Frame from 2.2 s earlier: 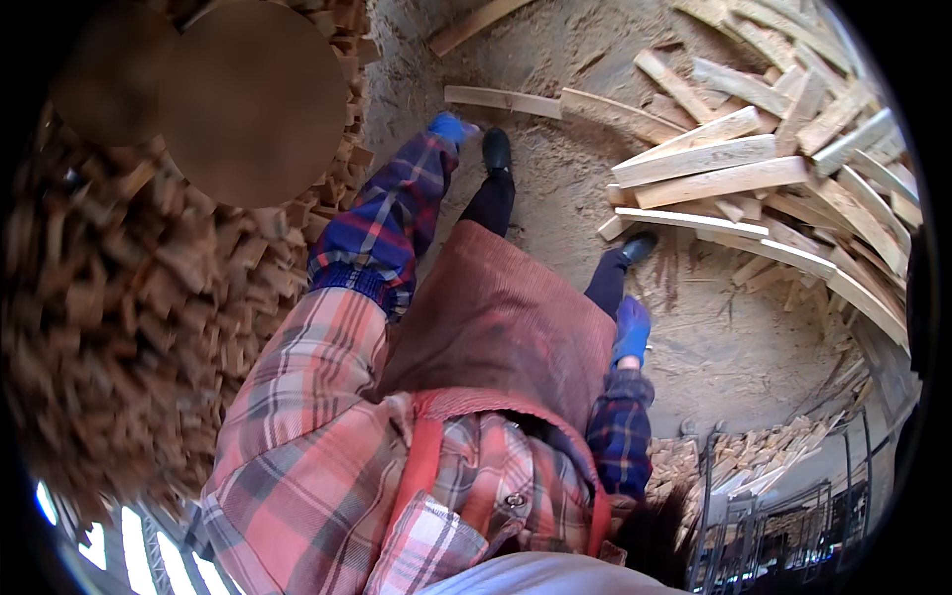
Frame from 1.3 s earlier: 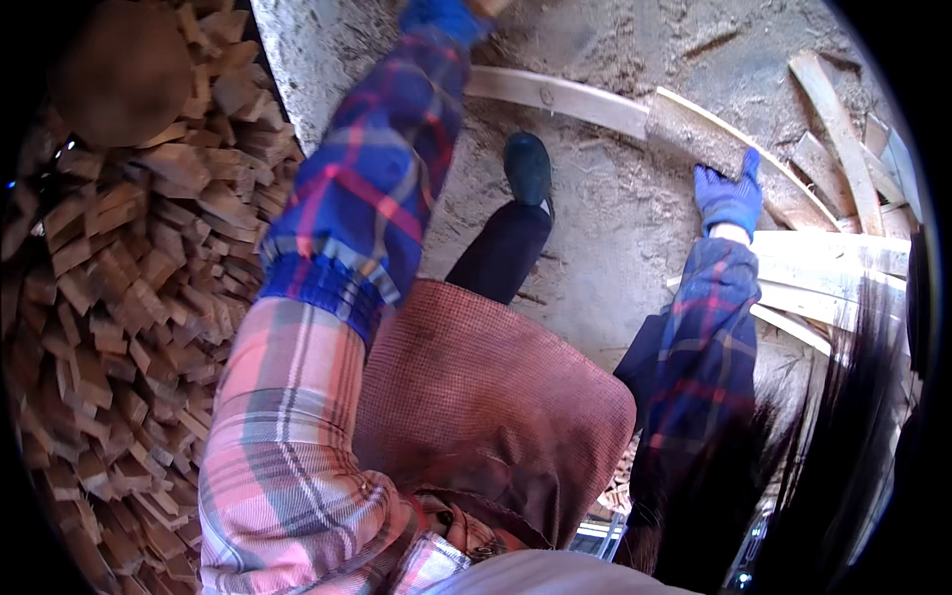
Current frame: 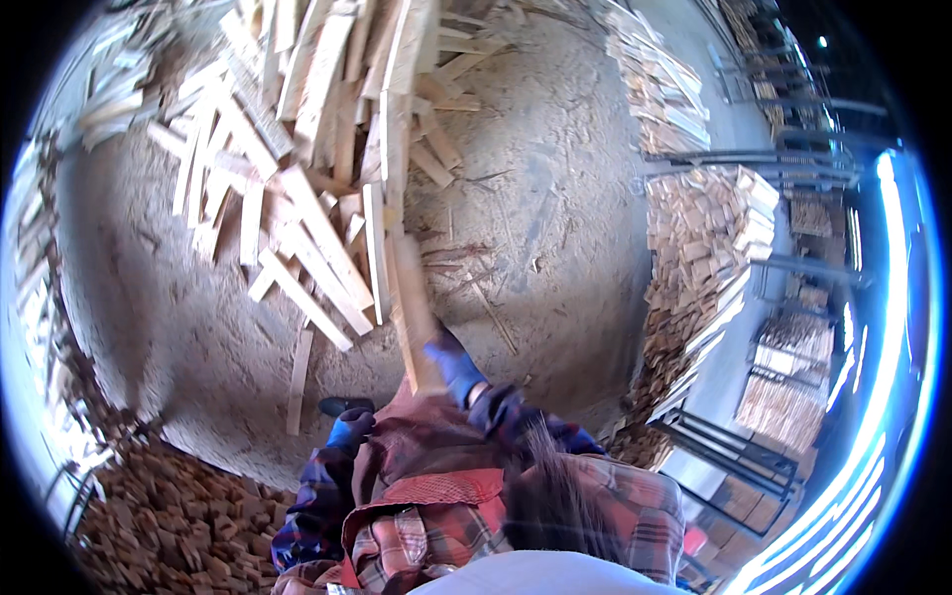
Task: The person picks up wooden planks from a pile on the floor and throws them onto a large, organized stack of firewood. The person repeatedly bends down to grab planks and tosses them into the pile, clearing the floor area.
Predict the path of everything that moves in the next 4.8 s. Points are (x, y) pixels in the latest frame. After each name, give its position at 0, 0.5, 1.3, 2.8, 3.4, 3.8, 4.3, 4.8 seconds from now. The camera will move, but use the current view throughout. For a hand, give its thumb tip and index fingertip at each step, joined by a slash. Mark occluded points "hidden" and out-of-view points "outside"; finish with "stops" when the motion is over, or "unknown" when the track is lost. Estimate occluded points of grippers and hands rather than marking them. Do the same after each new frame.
pale narrow wooden plank: (299, 381) (299, 381) (309, 372) (332, 382) (347, 385) (358, 367) (355, 359) (323, 395)
pale wooden plank: (305, 297) (305, 297) (307, 295) (305, 361) (314, 375) (313, 362) (312, 350) (295, 401)
light beige wooden plank: (327, 238) (327, 238) (327, 238) (293, 343) (297, 354) stops
white-edged wooden plank: (376, 253) (376, 253) (376, 253) (376, 253) (376, 253) (368, 254) (372, 256) (380, 296)
bark-marked wooden plank: hidden hidden hidden (304, 286) (304, 286) (304, 286) (312, 289) (307, 346)
left hand: (368, 413)/(372, 413) (365, 329)/(370, 331) (309, 390)/(299, 393) (335, 372)/(349, 372) (346, 372)/(355, 371) (351, 367)/(372, 359) (360, 369)/(372, 364) (335, 401)/(340, 392)
right hand: (414, 342)/(408, 343) (606, 151)/(597, 147) (338, 320)/(347, 311) (301, 324)/(299, 308) (322, 239)/(310, 237) (365, 242)/(372, 227) (355, 251)/(375, 249) (377, 264)/(373, 280)

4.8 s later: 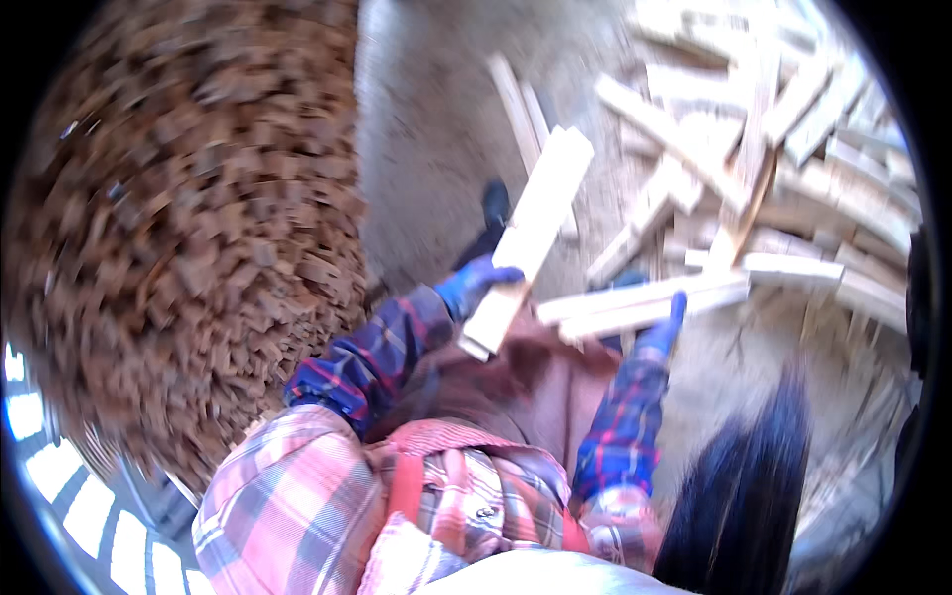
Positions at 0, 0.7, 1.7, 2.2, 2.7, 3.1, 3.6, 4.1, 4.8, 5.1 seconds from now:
whitish wooden plank: (538, 119) (538, 119) (538, 119) (538, 119) (538, 119) (538, 119) (538, 119) (538, 119) (593, 184) (585, 191)
white-edged wooden plank: (654, 312) (694, 431) (586, 540) hidden hidden hidden hidden hidden hidden hidden
bark-marked wooden plank: (640, 295) outside (561, 594) outside outside hidden hidden hidden hidden hidden
wide pale wooden plank: hidden hidden hidden hidden hidden hidden (689, 194) (689, 194) (666, 211) (621, 234)
orange-streaked wooden plank: hidden hidden hidden hidden hidden hidden (693, 177) (693, 177) (693, 177) (647, 186)
right hand: (685, 297)/(662, 283) (735, 446)/(717, 399) (590, 574)/(595, 557) (577, 562)/(584, 551) (441, 581)/(447, 574) (562, 525)/(569, 513) (631, 438)/(629, 422) (629, 358)/(629, 355) (652, 223)/(657, 225) (611, 288)/(611, 284)

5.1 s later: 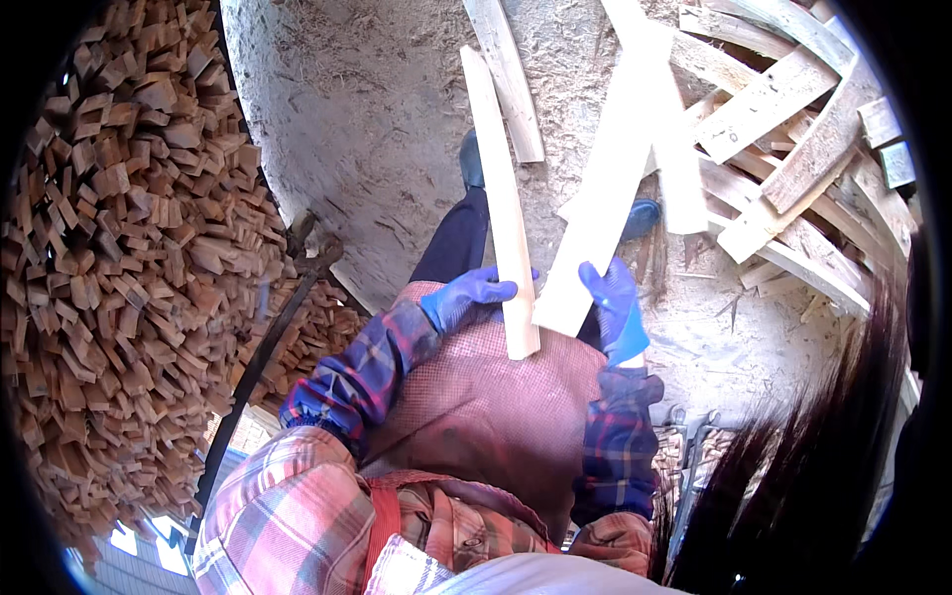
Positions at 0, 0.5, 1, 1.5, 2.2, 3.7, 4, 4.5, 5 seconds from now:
whitish wooden plank: (501, 201) (461, 228) (384, 157) (454, 188) (472, 217) (423, 221) (444, 167) (449, 169) (471, 180)
light beige wooden plank: (507, 77) (507, 77) (516, 90) (470, 185) (520, 226) (431, 241) (446, 190) (467, 181) (494, 205)
wide pale wooden plank: (602, 193) (481, 221) (412, 172) (480, 213) (526, 256) (441, 272) (446, 236) (487, 197) (508, 237)
orange-streaked wooden plank: (665, 119) (588, 90) stops
long narrow wooden plank: (625, 185) (625, 185) (625, 185) (625, 185) (587, 222) hidden hidden hidden hidden
wide knotted wooden plank: (766, 104) (766, 104) (766, 104) (766, 104) (766, 104) (612, 202) (474, 172) (459, 173) (485, 173)
dusty brownish wooden plank: (818, 137) (818, 137) (818, 137) (818, 137) (818, 137) (818, 137) (818, 137) (740, 144) (736, 209)
left hand: (515, 284)/(533, 275) (466, 293)/(492, 288) (417, 261)/(433, 253) (472, 277)/(473, 249) (470, 315)/(470, 283) (416, 305)/(429, 270) (428, 244)/(450, 231) (419, 257)/(428, 229) (464, 255)/(467, 227)
right hand: (583, 263)/(583, 248) (497, 291)/(499, 268) (509, 119)/(550, 98) (506, 216)/(510, 208) (591, 202)/(596, 199) (618, 205)/(591, 186) (439, 214)/(439, 247) (705, 177)/(736, 191) (654, 209)/(648, 197)

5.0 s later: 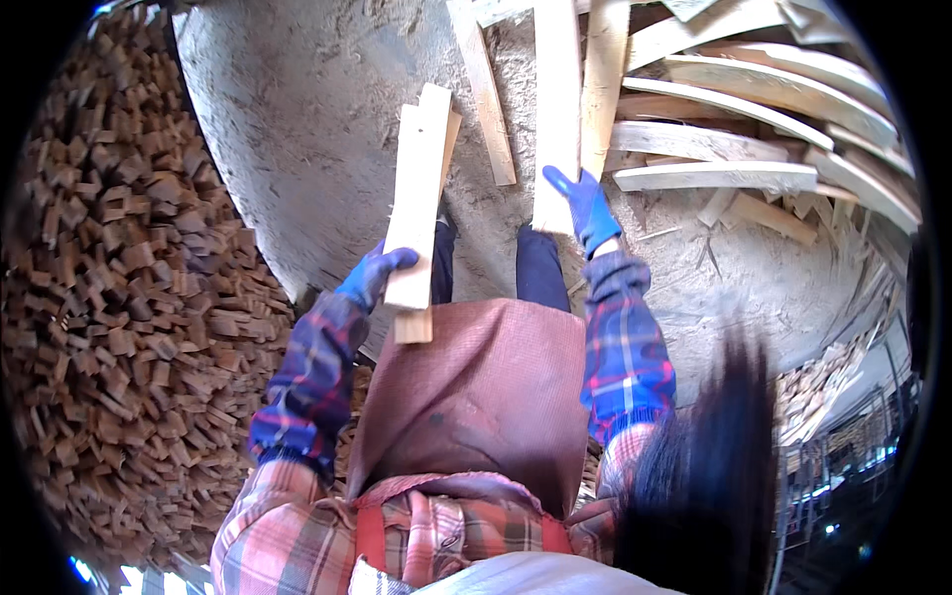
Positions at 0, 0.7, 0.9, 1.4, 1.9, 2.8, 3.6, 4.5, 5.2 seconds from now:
whitish wooden plank: (405, 201) (539, 198) (632, 242) (616, 480) (544, 529) hidden hidden hidden hidden
light beige wooden plank: (414, 205) (537, 205) (622, 247) (607, 478) (536, 527) hidden hidden hidden hidden
wide pale wooden plank: (428, 223) (513, 219) (599, 247) (600, 476) (534, 523) hidden hidden hidden hidden
wide knotted wooden plank: (419, 196) (553, 228) (626, 284) (600, 495) (533, 529) hidden hidden hidden hidden
dusty brownish wooden plank: (556, 119) (647, 454) (595, 516) hidden hidden hidden hidden hidden hidden
orange-tan wooden plank: (517, 69) (517, 69) (517, 69) (517, 69) (517, 69) (517, 69) (517, 69) outside (521, 8)
yellowish wooden plank: (602, 86) (602, 86) (602, 86) (602, 86) (602, 86) (602, 86) (602, 86) (591, 11) (537, 20)
left hand: (415, 257)/(418, 240) (489, 229)/(472, 222) (579, 262)/(562, 227) (594, 487)/(609, 462) (561, 556)/(582, 553) (485, 231)/(467, 192) outside outside outside/(523, 23)
right hand: (549, 169)/(550, 166) (597, 353)/(584, 338) (581, 419)/(575, 402) (563, 500)/(567, 489) (527, 541)/(540, 529) (664, 335)/(663, 315) (658, 97)/(646, 99) (597, 50)/(596, 54) (625, 35)/(621, 41)

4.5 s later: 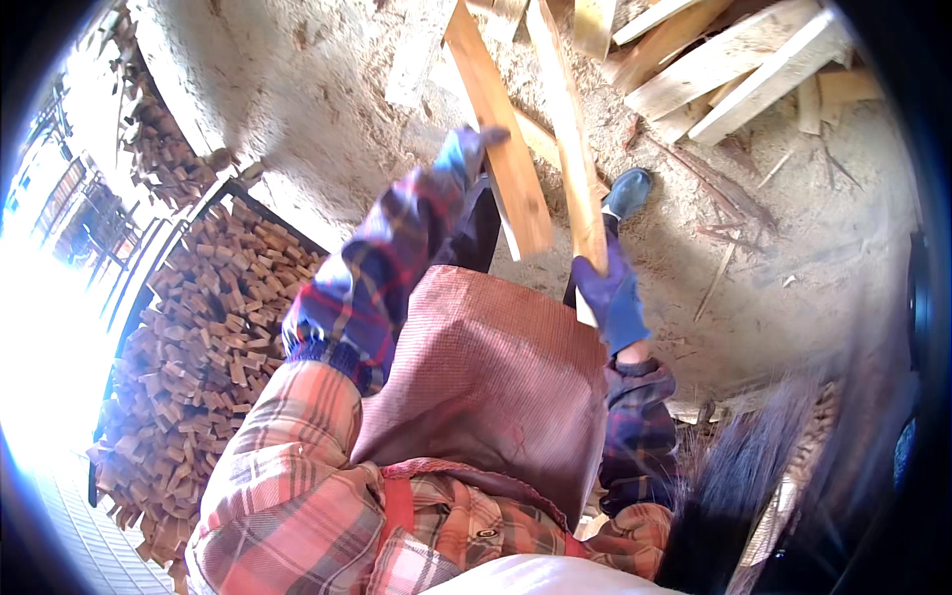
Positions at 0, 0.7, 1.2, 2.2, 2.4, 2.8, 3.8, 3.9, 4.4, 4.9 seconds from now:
orange-tan wooden plank: (498, 131) (518, 221) (545, 193) (594, 268) (555, 383) (627, 428) hidden hidden hidden hidden
yellowish wooden plank: (570, 156) (516, 251) (542, 216) (558, 243) (517, 297) (605, 342) hidden hidden hidden hidden
pale wooden plank: (714, 62) (714, 62) (678, 108) (642, 266) (588, 408) (638, 427) hidden hidden hidden hidden
left hand: (500, 132)/(501, 130) (500, 242)/(506, 255) (525, 258)/(517, 237) (564, 231)/(564, 223) (543, 283)/(545, 275) (499, 362)/(498, 337) (672, 442)/(667, 439) (653, 431)/(645, 426) (623, 407)/(623, 399) (505, 274)/(522, 262)
right hand: (581, 258)/(592, 232) (603, 220)/(611, 199) (645, 109)/(658, 128) (573, 273)/(536, 257) (560, 399)/(526, 369) (645, 419)/(631, 408) (818, 511)/(820, 501) (801, 510)/(796, 499) (722, 455)/(712, 458) (679, 72)/(668, 91)

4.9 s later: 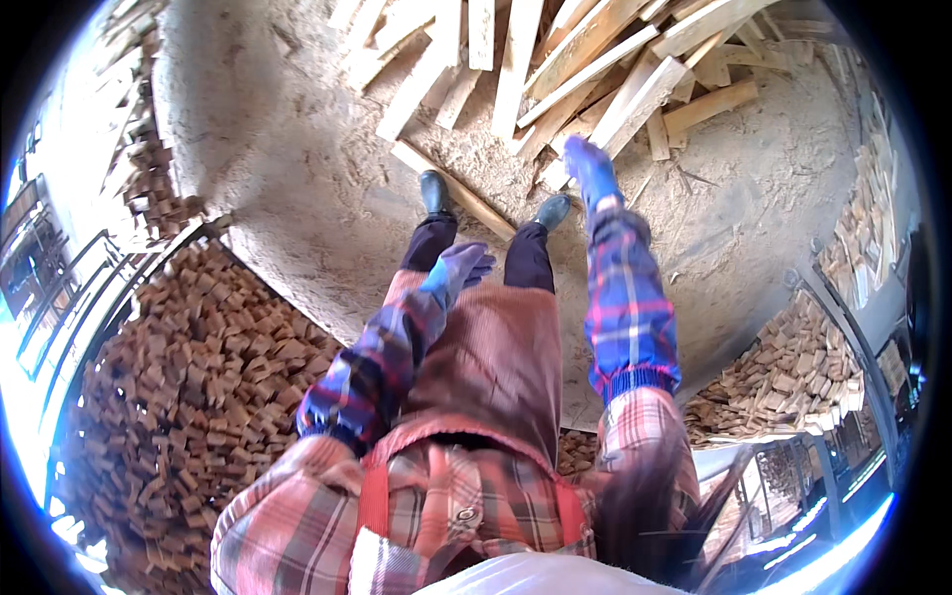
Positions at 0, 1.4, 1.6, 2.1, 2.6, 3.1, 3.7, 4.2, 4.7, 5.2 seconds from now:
thick pale wooden plank: (625, 119) (510, 187) (485, 216) (491, 213) (485, 211) (488, 194) (507, 206) (509, 194) (503, 191) (501, 192)
golden wooden plank: (516, 67) (516, 67) (516, 67) (494, 169) (496, 171) (504, 159) (534, 164) (525, 163) (510, 159) (496, 154)
light tan wooden plank: hidden hidden hidden (546, 116) (560, 106) (479, 195) (508, 209) (480, 191) (471, 194) (467, 193)
pinkish wooden plank: hidden hidden hidden hidden hidden (568, 119) (559, 192) (488, 197) (483, 194) (479, 196)
long whitish wooden plank: hidden hidden hidden hidden hidden (632, 112) (632, 112) (632, 112) (627, 109) (573, 109)
left hand: (479, 245)/(485, 246) (512, 235)/(503, 218) (494, 239)/(492, 235) (484, 233)/(489, 233) (487, 232)/(488, 233) (468, 232)/(463, 225) (504, 242)/(490, 235) (484, 240)/(475, 233) (478, 244)/(470, 238) (480, 259)/(462, 238)
right hand: (570, 138)/(565, 149) (497, 163)/(511, 174) (506, 115)/(537, 122) (497, 211)/(508, 208) (576, 89)/(592, 88) (554, 176)/(547, 183) (549, 217)/(552, 201) (489, 204)/(480, 212) (618, 110)/(649, 117) (559, 110)/(577, 128)

